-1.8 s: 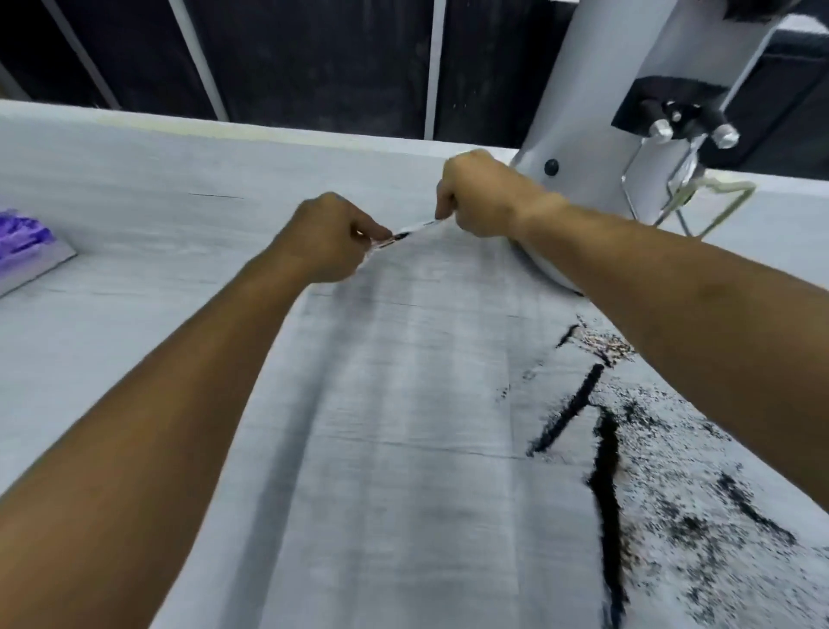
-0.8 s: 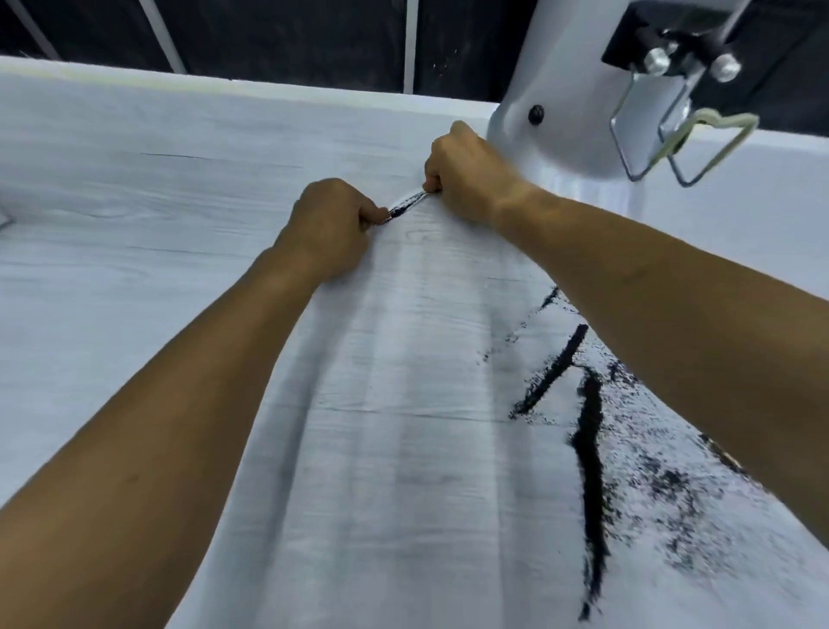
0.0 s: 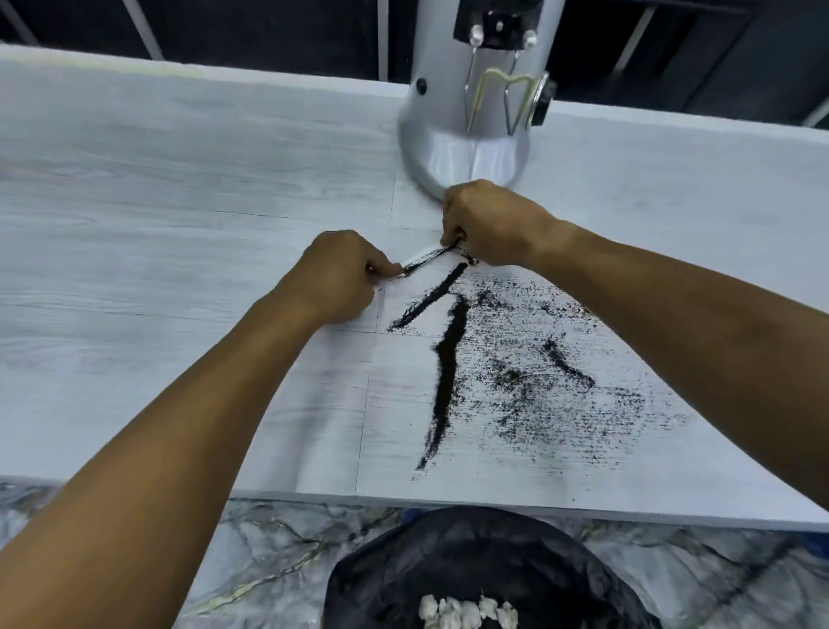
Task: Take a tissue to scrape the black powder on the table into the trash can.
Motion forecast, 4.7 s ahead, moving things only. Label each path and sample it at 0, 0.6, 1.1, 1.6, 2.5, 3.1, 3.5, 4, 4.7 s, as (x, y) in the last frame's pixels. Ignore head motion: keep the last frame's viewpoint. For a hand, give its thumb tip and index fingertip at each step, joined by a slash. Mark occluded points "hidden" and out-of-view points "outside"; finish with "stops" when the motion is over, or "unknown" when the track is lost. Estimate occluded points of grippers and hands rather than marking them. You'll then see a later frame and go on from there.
soiled folded white tissue: (425, 258) (473, 211) (485, 214) (508, 264) (603, 257) (613, 338) (707, 364) (745, 364) (597, 357)
left hand: (367, 266)/(394, 259) (415, 206)/(445, 203) (437, 215)/(458, 206) (455, 252)/(480, 254) (550, 223)/(582, 232) (573, 309)/(598, 311) (653, 303)/(684, 326) (715, 314)/(734, 322) (571, 314)/(595, 323)
right hand: (471, 231)/(446, 238) (523, 214)/(500, 213) (544, 206)/(514, 203) (554, 272)/(543, 270) (675, 272)/(634, 266) (677, 380)/(641, 356) (778, 427)/(737, 398) (807, 448)/(767, 398) (645, 430)/(618, 404)

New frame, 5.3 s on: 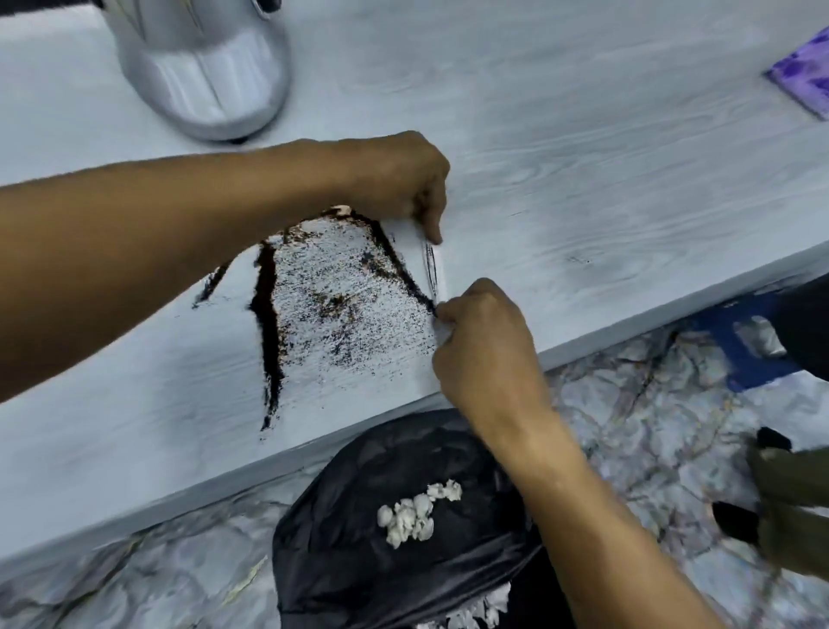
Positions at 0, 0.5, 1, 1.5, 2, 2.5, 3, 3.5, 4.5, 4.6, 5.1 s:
soiled folded white tissue: (433, 271) (186, 185) (162, 236) (83, 232) (158, 304) outside (171, 330) (230, 153) (334, 137) (339, 158) (284, 136)
left hand: (415, 232)/(431, 238) (118, 200)/(137, 191) (101, 271)/(123, 255) (18, 270)/(37, 250) (126, 362)/(145, 334) outside (159, 389)/(158, 345) (151, 174)/(185, 151) (269, 147)/(301, 132) (275, 164)/(304, 150) (228, 156)/(249, 137)
right hand: (472, 335)/(451, 341) (266, 152)/(232, 161) (222, 197)/(204, 206) (163, 174)/(123, 198) (187, 251)/(174, 263) (35, 245)/(1, 281) (183, 282)/(179, 287) (302, 126)/(267, 131) (399, 120)/(369, 128) (408, 145)/(378, 149) (350, 94)/(316, 108)

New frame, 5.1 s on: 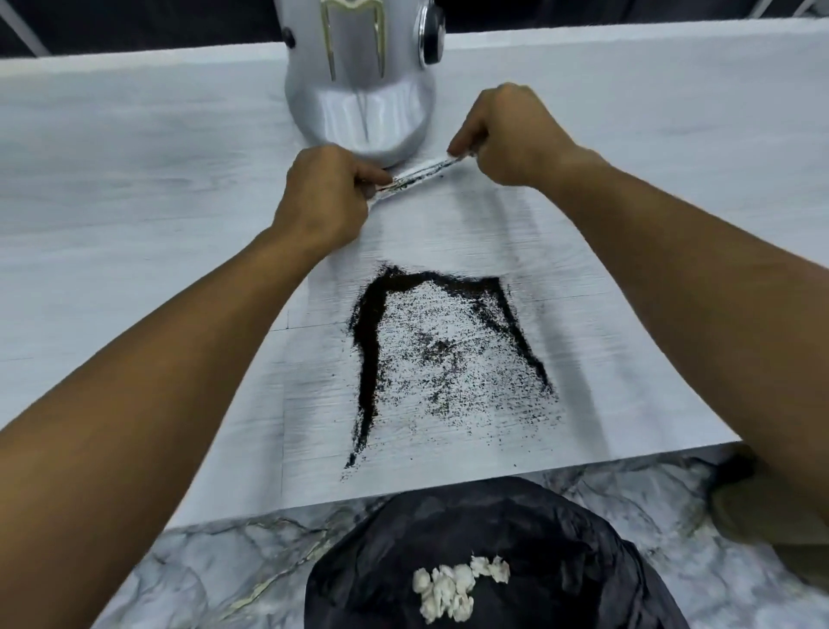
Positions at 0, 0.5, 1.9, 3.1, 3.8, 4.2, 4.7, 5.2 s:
soiled folded white tissue: (418, 175) (413, 231) (398, 281) (304, 348) (448, 298) (468, 324) (484, 509) (477, 562)
black powder: (431, 348) (431, 348) (430, 342) (433, 355) (478, 340) (482, 362) hidden hidden
left hand: (364, 186)/(387, 172) (339, 243)/(375, 231) (341, 340)/(370, 318) (259, 426)/(285, 396) (426, 371)/(444, 341) (419, 368)/(445, 353) (412, 604)/(450, 569) outside/(441, 607)
right hand: (491, 144)/(453, 153) (481, 213)/(445, 213) (449, 276)/(435, 273) (390, 295)/(352, 321) (533, 279)/(504, 288) (582, 341)/(538, 339) (602, 574)/(558, 550) (567, 618)/(531, 590)

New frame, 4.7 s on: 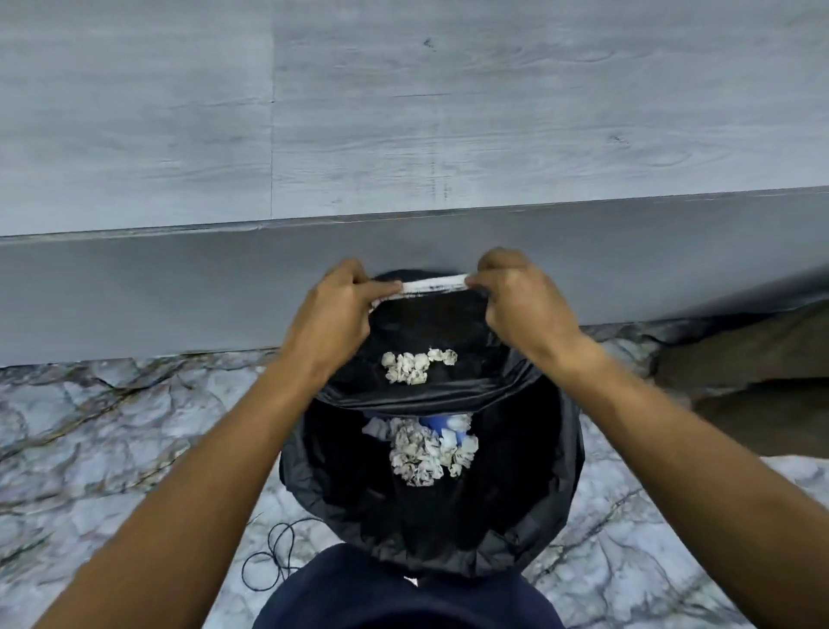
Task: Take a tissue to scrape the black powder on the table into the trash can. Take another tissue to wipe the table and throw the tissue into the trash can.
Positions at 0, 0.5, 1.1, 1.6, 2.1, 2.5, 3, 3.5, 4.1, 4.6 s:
soiled folded white tissue: (433, 284) (431, 343) (432, 354) (437, 375) (427, 366) (398, 363) stops
left hand: (366, 301)/(394, 283) (382, 358)/(395, 344) (392, 346)/(394, 366) (416, 353)/(420, 358) (435, 326)/(435, 348) (419, 288)/(414, 294) (1, 112)/outside outside outside outside
right hand: (500, 292)/(474, 281) (484, 353)/(462, 340) (468, 352)/(452, 343) (468, 366)/(463, 359) (439, 372)/(439, 343) (445, 326)/(446, 298) (69, 107)/(59, 52) outside outside outside

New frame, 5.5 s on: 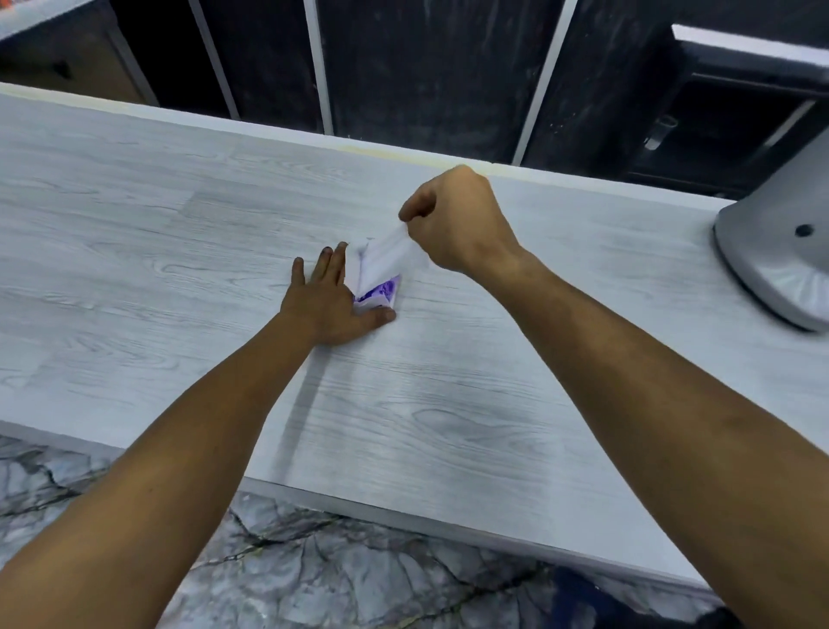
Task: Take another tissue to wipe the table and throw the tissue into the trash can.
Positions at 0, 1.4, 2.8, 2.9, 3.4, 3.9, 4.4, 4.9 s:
clean white tissue: (387, 257) (531, 386) (517, 376) (516, 376) (399, 331) (457, 413) (802, 491) (442, 295)
left hand: (395, 310)/(353, 248) (509, 390)/(520, 383) (485, 375)/(488, 365) (481, 376)/(489, 368) (352, 346)/(369, 331) (441, 458)/(436, 424) (802, 568)/(799, 532) (427, 327)/(424, 306)
right hand: (421, 212)/(403, 208) (561, 400)/(545, 388) (557, 388)/(553, 391) (561, 389)/(549, 386) (459, 318)/(429, 320) (501, 389)/(484, 389) outside/(794, 454) (491, 263)/(461, 271)

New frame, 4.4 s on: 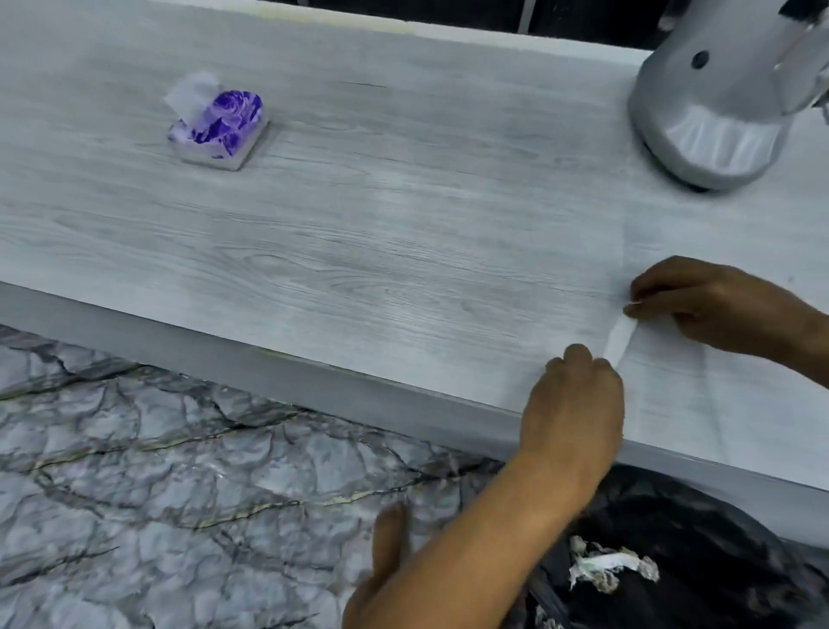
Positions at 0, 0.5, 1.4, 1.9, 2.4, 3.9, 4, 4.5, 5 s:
clean white tissue: (620, 337) (293, 146) (572, 214) (566, 238) (436, 307) (784, 261) (783, 285) (800, 463) (801, 486)
left hand: (583, 397)/(595, 368) (259, 172)/(264, 154) (546, 248)/(553, 230) (529, 258)/(538, 241) (414, 352)/(410, 331) (713, 250)/(753, 242) (713, 273)/(745, 264) (732, 448)/(752, 431) (715, 482)/(751, 475)
right hand: (677, 306)/(626, 304) (347, 113)/(317, 124) (594, 191)/(584, 191) (630, 205)/(594, 216) (468, 274)/(476, 280) outside/(820, 272) outside/(819, 290) outside outside

